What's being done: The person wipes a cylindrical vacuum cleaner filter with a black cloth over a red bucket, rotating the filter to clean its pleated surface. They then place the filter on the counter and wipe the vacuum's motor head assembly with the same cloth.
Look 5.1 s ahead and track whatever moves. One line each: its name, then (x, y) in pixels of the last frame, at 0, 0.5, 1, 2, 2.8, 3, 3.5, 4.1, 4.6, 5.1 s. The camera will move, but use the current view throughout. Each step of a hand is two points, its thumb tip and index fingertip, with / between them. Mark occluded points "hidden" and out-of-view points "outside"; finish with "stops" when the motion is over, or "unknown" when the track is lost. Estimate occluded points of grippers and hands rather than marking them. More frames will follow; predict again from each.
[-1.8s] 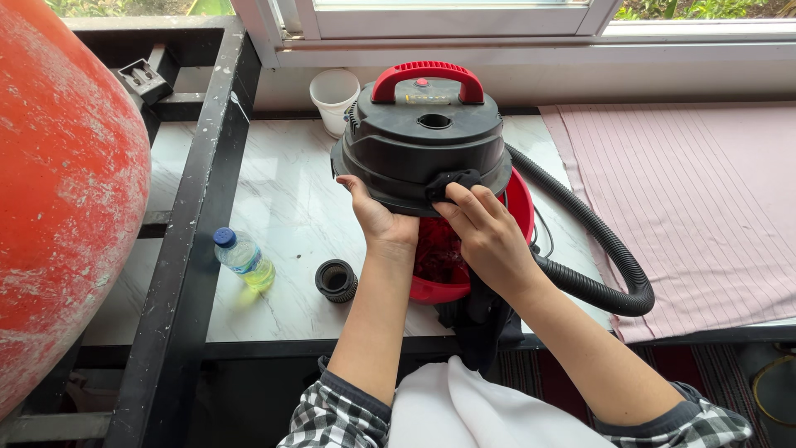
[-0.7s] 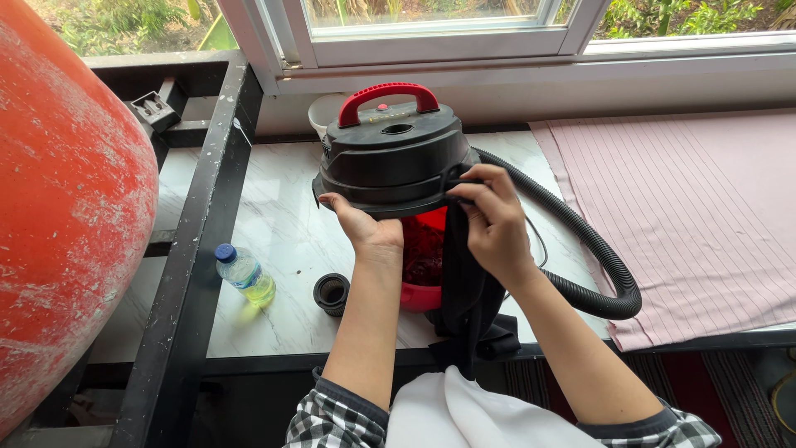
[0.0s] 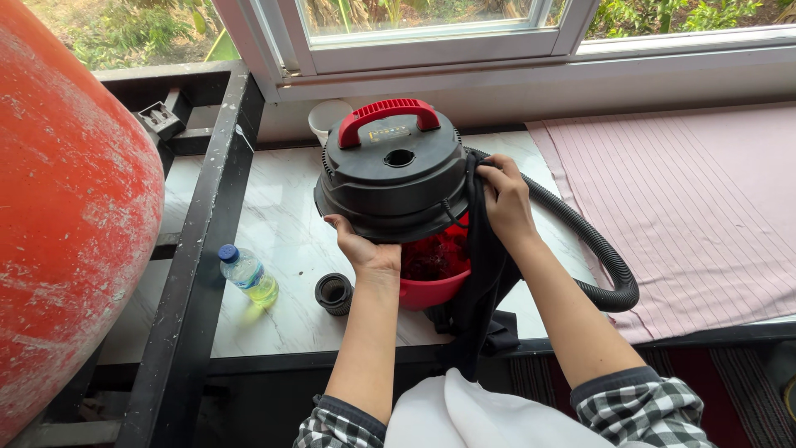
black vacuum motor head with red handle: (392, 172) (388, 170) (398, 175) (411, 173) (426, 155) (427, 156) (434, 158) (428, 148) (405, 126) (397, 140)
black cloth: (485, 268) (473, 286) (479, 248) (487, 259) (470, 267) (477, 286) (466, 299) (464, 269) (493, 239) (478, 234)
left hand: (324, 215)/(350, 186) (322, 214)/(346, 185) (330, 213)/(353, 187) (340, 207)/(358, 185) (347, 205)/(378, 169) (333, 210)/(377, 183) (352, 200)/(381, 187) (350, 162)/(374, 152) (345, 76)/(344, 87) (398, 71)/(390, 68)
right hand: (481, 179)/(475, 167) (458, 211)/(461, 201) (485, 150)/(484, 146) (463, 164)/(455, 149) (361, 209)/(340, 191) (381, 229)/(357, 207) (370, 210)/(355, 194) (430, 196)/(410, 177) (524, 133)/(525, 114) (433, 111)/(430, 87)

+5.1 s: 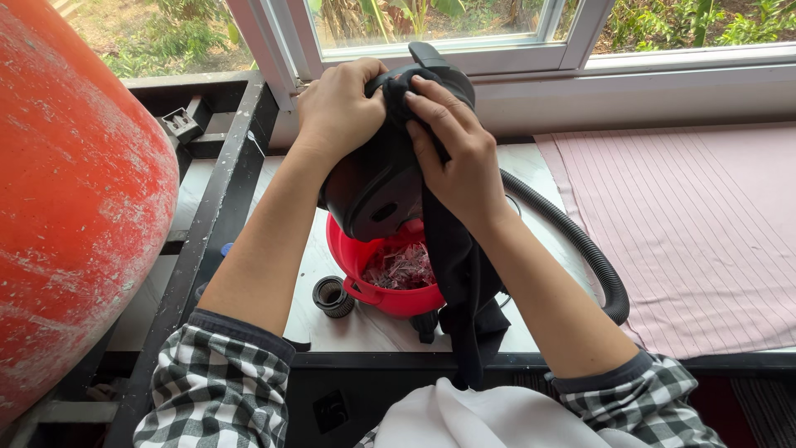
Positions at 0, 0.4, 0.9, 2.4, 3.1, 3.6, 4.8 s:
black vacuum motor head with red handle: (391, 149) (390, 169) (382, 182) (379, 199) (384, 188) (390, 189) (353, 136)
black cloth: (458, 243) (464, 251) (446, 264) (431, 261) (457, 252) (446, 271) (429, 275)
left hand: (392, 84)/(386, 81) (394, 107)/(379, 118) (369, 104)/(365, 135) (346, 86)/(403, 148) (361, 135)/(353, 146) (368, 121)/(357, 138) (271, 154)/(290, 145)
right hand: (418, 123)/(415, 101) (450, 127)/(447, 118) (407, 165)/(403, 156) (402, 153)/(398, 142) (447, 123)/(439, 128) (399, 156)/(395, 146) (429, 158)/(417, 157)

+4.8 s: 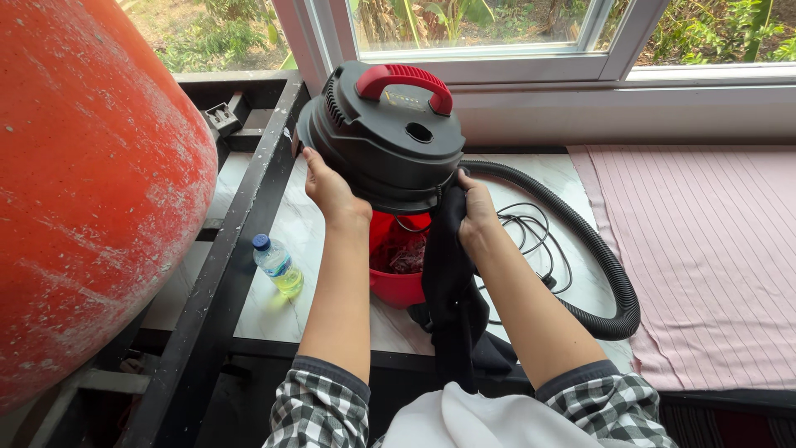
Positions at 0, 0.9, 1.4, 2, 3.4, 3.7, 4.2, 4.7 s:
black vacuum motor head with red handle: (384, 137) (380, 156) (390, 158) (384, 162) (477, 183) (470, 187) (457, 184) (451, 177)
black cloth: (450, 280) (457, 284) (448, 289) (446, 285) (505, 303) (500, 308) (488, 299) (503, 294)
left hand: (305, 150)/(323, 143) (327, 198)/(340, 190) (342, 199)/(361, 186) (334, 209)/(350, 192) (399, 187)/(431, 183) (396, 189)/(428, 184) (379, 189)/(416, 181) (368, 191)/(401, 173)
right hand: (458, 162)/(446, 161) (456, 196)/(456, 185) (431, 202)/(433, 204) (454, 192)/(455, 187) (553, 218)/(541, 219) (545, 217)/(538, 220) (529, 218)/(520, 212) (551, 207)/(551, 198)

